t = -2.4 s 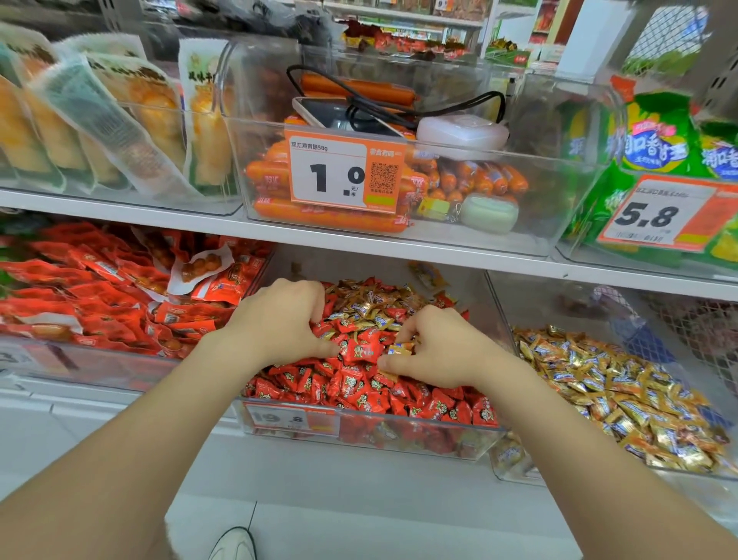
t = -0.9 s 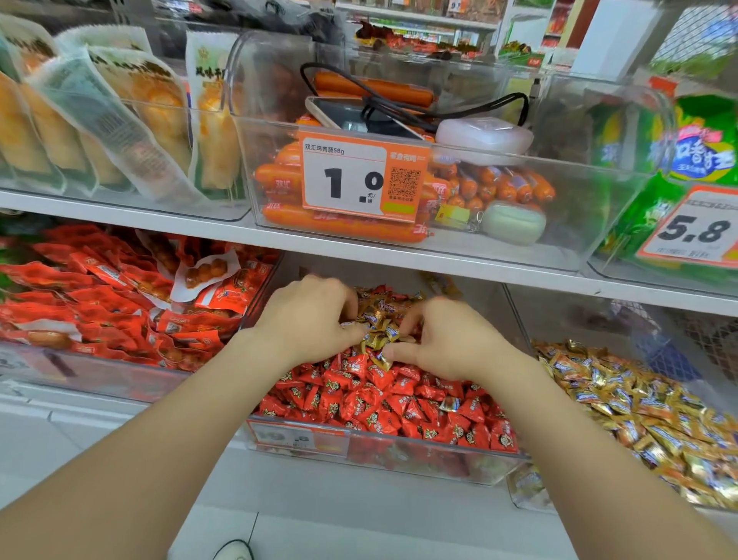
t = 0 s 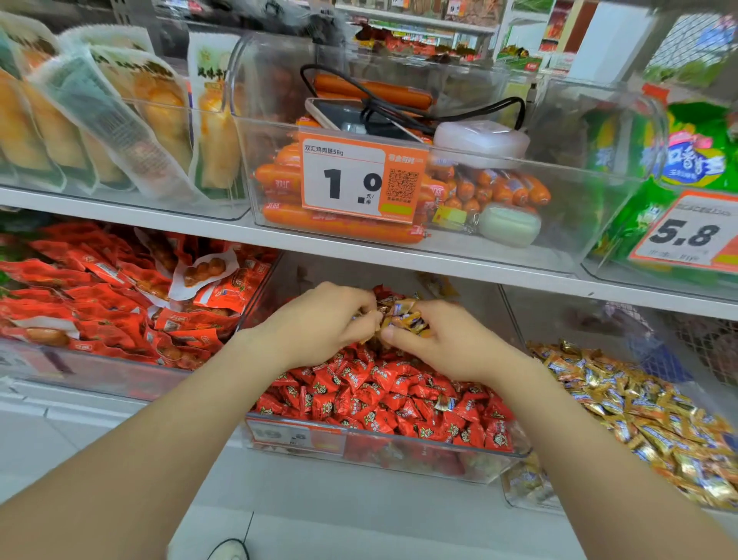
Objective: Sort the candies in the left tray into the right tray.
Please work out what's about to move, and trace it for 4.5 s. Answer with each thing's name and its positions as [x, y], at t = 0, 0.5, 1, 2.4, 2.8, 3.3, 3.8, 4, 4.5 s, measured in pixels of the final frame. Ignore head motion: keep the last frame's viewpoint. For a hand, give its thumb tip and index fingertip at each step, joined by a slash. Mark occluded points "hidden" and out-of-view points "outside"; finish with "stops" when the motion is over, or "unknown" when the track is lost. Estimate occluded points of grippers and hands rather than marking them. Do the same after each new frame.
handful of gold-wrapped candies: [402, 319] [455, 323] [643, 395] hidden hidden hidden hidden hidden hidden
handful of gold-wrapped candies: [371, 316] [378, 327] [577, 401] hidden hidden hidden hidden hidden hidden
handful of gold-wrapped candies: hidden hidden hidden hidden hidden [423, 362] [397, 331] [384, 325] [381, 358]
handful of gold-wrapped candies: hidden hidden hidden hidden [479, 337] hidden hidden hidden [447, 376]
left hand: [380, 316]/[363, 329] [389, 295]/[380, 331] [609, 389]/[598, 402] [445, 366]/[448, 348] [457, 366]/[455, 339] [428, 366]/[440, 363] [395, 326]/[397, 311] [382, 320]/[382, 304] [399, 389]/[407, 358]
right hand: [385, 334]/[406, 342] [430, 325]/[475, 352] [634, 416]/[622, 398] [476, 370]/[444, 355] [484, 322]/[467, 324] [475, 326]/[449, 316] [443, 421]/[435, 387] [436, 402]/[455, 404] [431, 385]/[452, 387]

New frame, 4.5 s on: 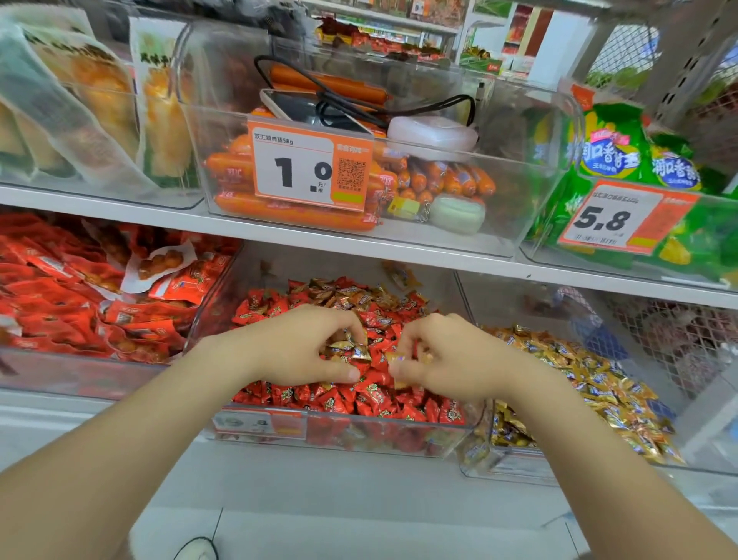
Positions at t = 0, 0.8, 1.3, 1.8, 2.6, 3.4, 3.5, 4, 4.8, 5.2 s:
handful of gold-wrapped candies: [341, 344] [322, 312] [319, 324] [323, 305] [336, 314] [341, 325] [342, 326] [324, 378] [338, 319] [341, 331]
handful of gold-wrapped candies: [404, 358] hidden hidden [376, 305] [385, 334] [403, 348] [404, 345] [408, 346] [362, 320] [357, 332]
left hand: [358, 373]/[366, 343] [326, 303]/[330, 288] [318, 294]/[321, 306] [343, 305]/[349, 311] [339, 315]/[344, 322] [357, 309]/[332, 328] [360, 329]/[319, 340] [353, 400]/[318, 416] [350, 338]/[343, 305] [354, 353]/[330, 329]
right hand: [388, 367]/[408, 368] [377, 310]/[372, 328] [365, 370]/[356, 327] [372, 314]/[383, 329] [381, 314]/[375, 324] [376, 362]/[393, 362] [375, 353]/[391, 358] [391, 354]/[394, 347] [368, 321]/[343, 294] [353, 340]/[339, 311]

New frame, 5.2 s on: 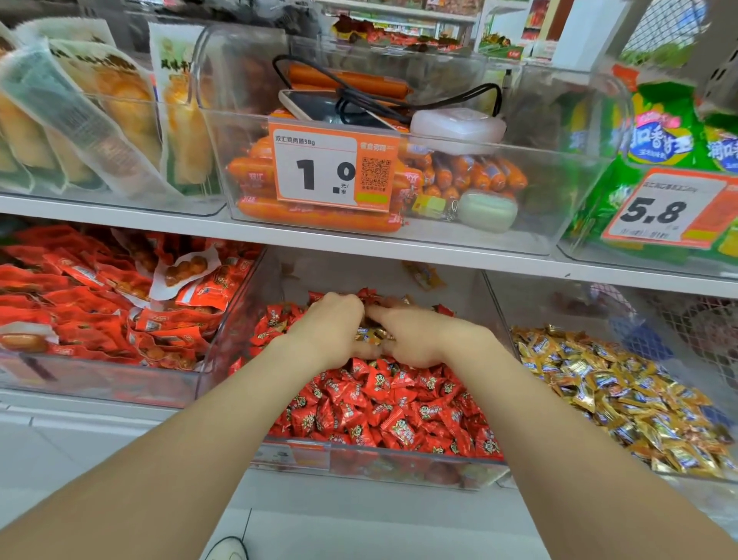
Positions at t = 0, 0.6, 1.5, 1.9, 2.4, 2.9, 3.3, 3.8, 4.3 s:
handful of gold-wrapped candies: [366, 334] [354, 324] [362, 320] [366, 318] [554, 381] hidden hidden hidden hidden
handful of gold-wrapped candies: [382, 335] [407, 314] [402, 354] [423, 313] [651, 339] hidden hidden hidden hidden
left hand: [379, 356]/[354, 332] [360, 330]/[364, 326] [372, 351]/[378, 337] [371, 323]/[371, 314] [582, 386]/[585, 386] [625, 423]/[593, 364] [629, 410]/[599, 402] [344, 320]/[345, 305] [338, 342]/[353, 318]
right hand: [378, 343]/[362, 313] [398, 308]/[392, 320] [388, 368]/[407, 355] [429, 309]/[439, 330] [653, 344]/[644, 353] [633, 396]/[630, 347] [608, 335]/[589, 332] [398, 335]/[392, 317] [357, 362]/[364, 328]

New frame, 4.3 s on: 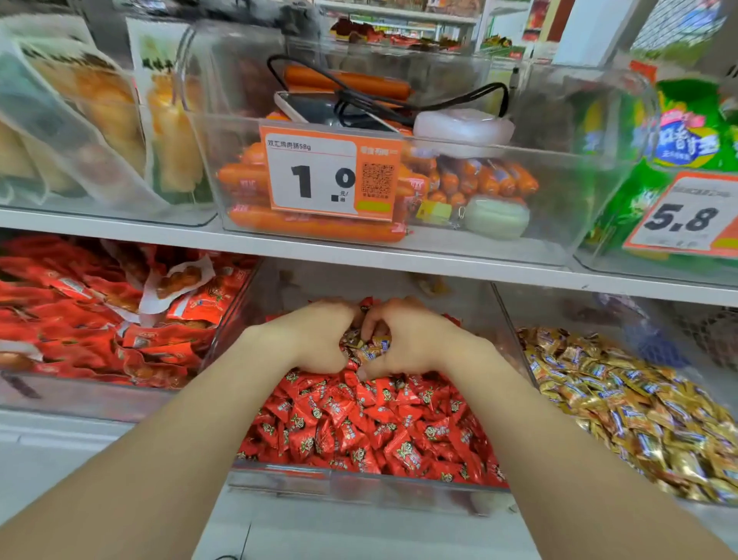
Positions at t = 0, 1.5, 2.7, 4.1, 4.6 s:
handful of gold-wrapped candies: [376, 346] [420, 333] hidden [414, 331] [410, 325]
left hand: [338, 355]/[355, 329] [380, 369]/[378, 351] [359, 316]/[347, 327] [367, 347]/[363, 333] [355, 311]/[345, 331]
right hand: [359, 377]/[366, 339] [408, 326]/[394, 310] [366, 379]/[394, 340] [405, 322]/[401, 335] [394, 328]/[387, 333]

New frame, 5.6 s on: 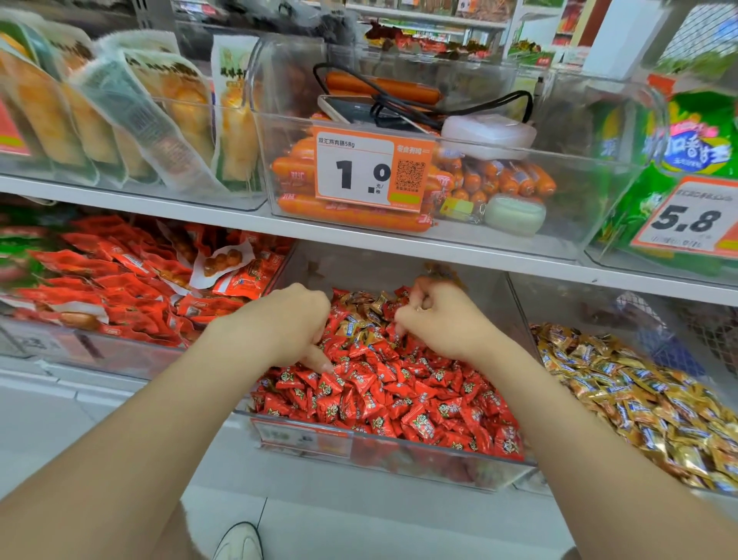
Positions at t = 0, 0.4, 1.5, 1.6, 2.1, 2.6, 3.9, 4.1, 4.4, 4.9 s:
handful of gold-wrapped candies: [352, 328] [353, 332] hidden hidden [366, 322] [600, 376] hidden hidden hidden hidden
handful of gold-wrapped candies: [424, 303] hidden hidden hidden [417, 312] [680, 381] hidden hidden hidden hidden
scoop of mixed red and gold candies: hidden hidden hidden hidden hidden hidden [390, 308] [389, 305] [396, 298] [400, 296]
left hand: [334, 372]/[312, 342] [344, 307]/[321, 320] [357, 297]/[346, 292] [354, 299]/[343, 294] [390, 318]/[396, 310] [643, 391]/[633, 394] [366, 289]/[342, 299] [372, 271]/[345, 285] [380, 263]/[343, 283] [392, 269]/[372, 288]
right hand: [403, 314]/[413, 309] [373, 340]/[371, 332] [352, 336]/[376, 329] [356, 337]/[372, 341] [416, 310]/[424, 330] [661, 376]/[669, 398] [423, 309]/[445, 293] [415, 286]/[438, 285] [423, 278]/[436, 293] [412, 278]/[414, 298]

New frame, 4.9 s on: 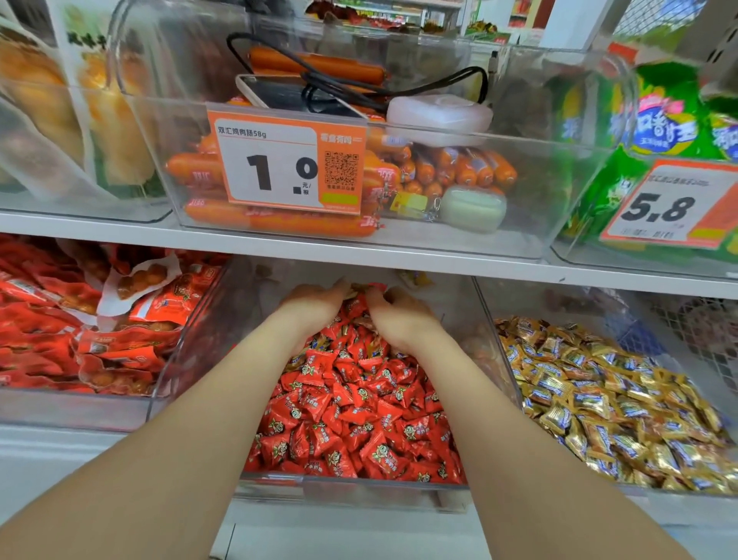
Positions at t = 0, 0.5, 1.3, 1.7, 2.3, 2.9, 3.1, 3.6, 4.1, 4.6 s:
scoop of mixed red and gold candies: [360, 300] [357, 296] [332, 394] [344, 388] [353, 388] [353, 388] [353, 388] hidden hidden hidden
handful of gold-wrapped candies: hidden hidden hidden hidden [415, 339] [411, 343] [411, 343] [410, 343] [409, 343] [425, 359]
left hand: [347, 272]/[329, 293] [353, 273]/[360, 266] [311, 481]/[321, 341] [330, 453]/[323, 338] [304, 413]/[308, 398] [279, 382]/[304, 373] [304, 423]/[304, 379] [304, 375]/[302, 399] [321, 430]/[312, 415] [359, 388]/[350, 397]
right hand: [370, 282]/[375, 301] [353, 290]/[351, 280] [349, 477]/[328, 359] [357, 419]/[352, 325] [413, 344]/[380, 307] [432, 349]/[394, 331] [440, 328]/[397, 312] [355, 415]/[350, 377] [401, 316]/[391, 327] [396, 336]/[382, 327]

